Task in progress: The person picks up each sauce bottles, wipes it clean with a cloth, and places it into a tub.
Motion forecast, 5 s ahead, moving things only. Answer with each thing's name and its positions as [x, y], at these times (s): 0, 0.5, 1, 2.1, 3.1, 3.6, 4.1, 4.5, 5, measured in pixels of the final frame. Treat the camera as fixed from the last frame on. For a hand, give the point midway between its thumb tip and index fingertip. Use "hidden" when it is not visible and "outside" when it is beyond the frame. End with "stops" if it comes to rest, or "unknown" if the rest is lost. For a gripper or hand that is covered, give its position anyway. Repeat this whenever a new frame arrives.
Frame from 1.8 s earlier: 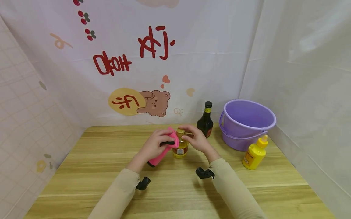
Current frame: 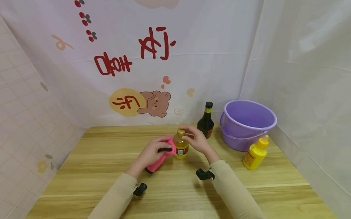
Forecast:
pink cloth with black trim: [163, 156] [162, 159] [162, 161] [162, 143] [165, 149] [162, 157] [163, 160] [163, 162] [161, 162]
left hand: [169, 152] [170, 156] [169, 157] [167, 137] [171, 145] [170, 155] [170, 157] stops

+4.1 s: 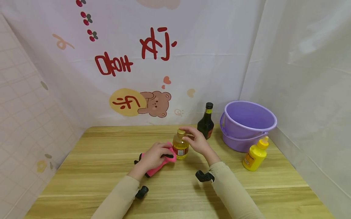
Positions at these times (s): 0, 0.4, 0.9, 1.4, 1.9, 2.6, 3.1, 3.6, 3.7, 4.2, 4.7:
pink cloth with black trim: [163, 161] [163, 162] [161, 163] [160, 159] [161, 156] [162, 154] [165, 149] [168, 145] [169, 146] [168, 149] [167, 151]
left hand: [170, 158] [170, 159] [168, 159] [166, 155] [166, 150] [166, 147] [170, 142] [174, 140] [175, 141] [174, 143] [172, 145]

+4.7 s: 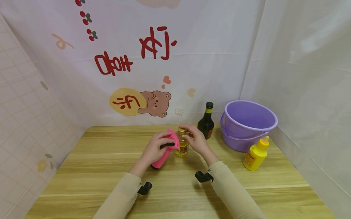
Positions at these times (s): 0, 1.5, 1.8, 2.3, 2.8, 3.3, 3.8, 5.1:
pink cloth with black trim: [167, 151] [164, 158] [163, 159] [161, 156] [165, 142] [167, 147] [167, 151] [164, 159]
left hand: [172, 145] [171, 155] [172, 156] [168, 151] [170, 137] [173, 143] [173, 148] [171, 155]

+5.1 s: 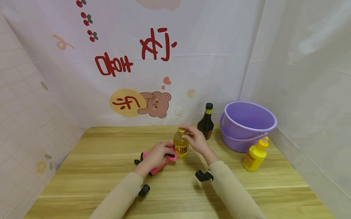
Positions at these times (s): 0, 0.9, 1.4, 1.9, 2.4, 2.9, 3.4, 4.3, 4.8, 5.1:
pink cloth with black trim: [165, 159] [163, 149] [167, 143] [167, 147] [165, 149] [163, 155] [162, 158] [161, 145] [166, 147] [167, 151]
left hand: [171, 156] [168, 143] [173, 140] [172, 143] [171, 146] [170, 152] [170, 156] [167, 141] [172, 143] [172, 147]

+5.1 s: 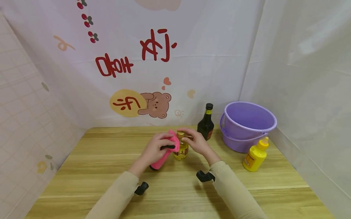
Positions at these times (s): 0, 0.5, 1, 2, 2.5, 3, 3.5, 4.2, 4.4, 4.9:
pink cloth with black trim: [167, 151] [165, 157] [163, 162] [161, 162] [159, 159] [159, 160] [163, 161] [166, 163] [163, 164] [157, 167]
clear oil bottle with gold cap: [181, 147] [181, 147] [180, 147] [181, 146] [181, 146] [181, 146] [185, 147] [224, 122] [241, 115] [262, 109]
left hand: [172, 147] [172, 153] [170, 159] [168, 158] [164, 154] [165, 155] [169, 156] [173, 160] [170, 162] [164, 164]
right hand: [180, 135] [180, 135] [181, 135] [183, 131] [180, 133] [180, 135] [188, 136] [235, 110] [253, 103] [274, 97]

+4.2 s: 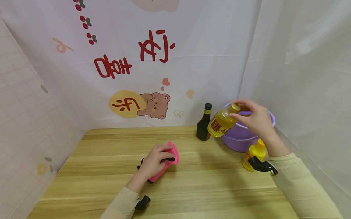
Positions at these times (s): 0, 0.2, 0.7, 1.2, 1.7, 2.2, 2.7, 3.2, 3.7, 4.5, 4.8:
pink cloth with black trim: [166, 164] [163, 165] [157, 167] [156, 168] [157, 168] [158, 169] [159, 169] [160, 169] [165, 165] [168, 164] [170, 163]
clear oil bottle with gold cap: [223, 122] [240, 114] [260, 109] [257, 118] [253, 122] [252, 124] stops
left hand: [172, 160] [169, 162] [164, 164] [163, 165] [164, 165] [165, 166] [165, 166] [167, 166] [172, 162] [175, 160] [177, 159]
right hand: [233, 110] [251, 102] [273, 96] [262, 108] [255, 117] [254, 121] [253, 124] [253, 123] [257, 120] [273, 123] [277, 129]

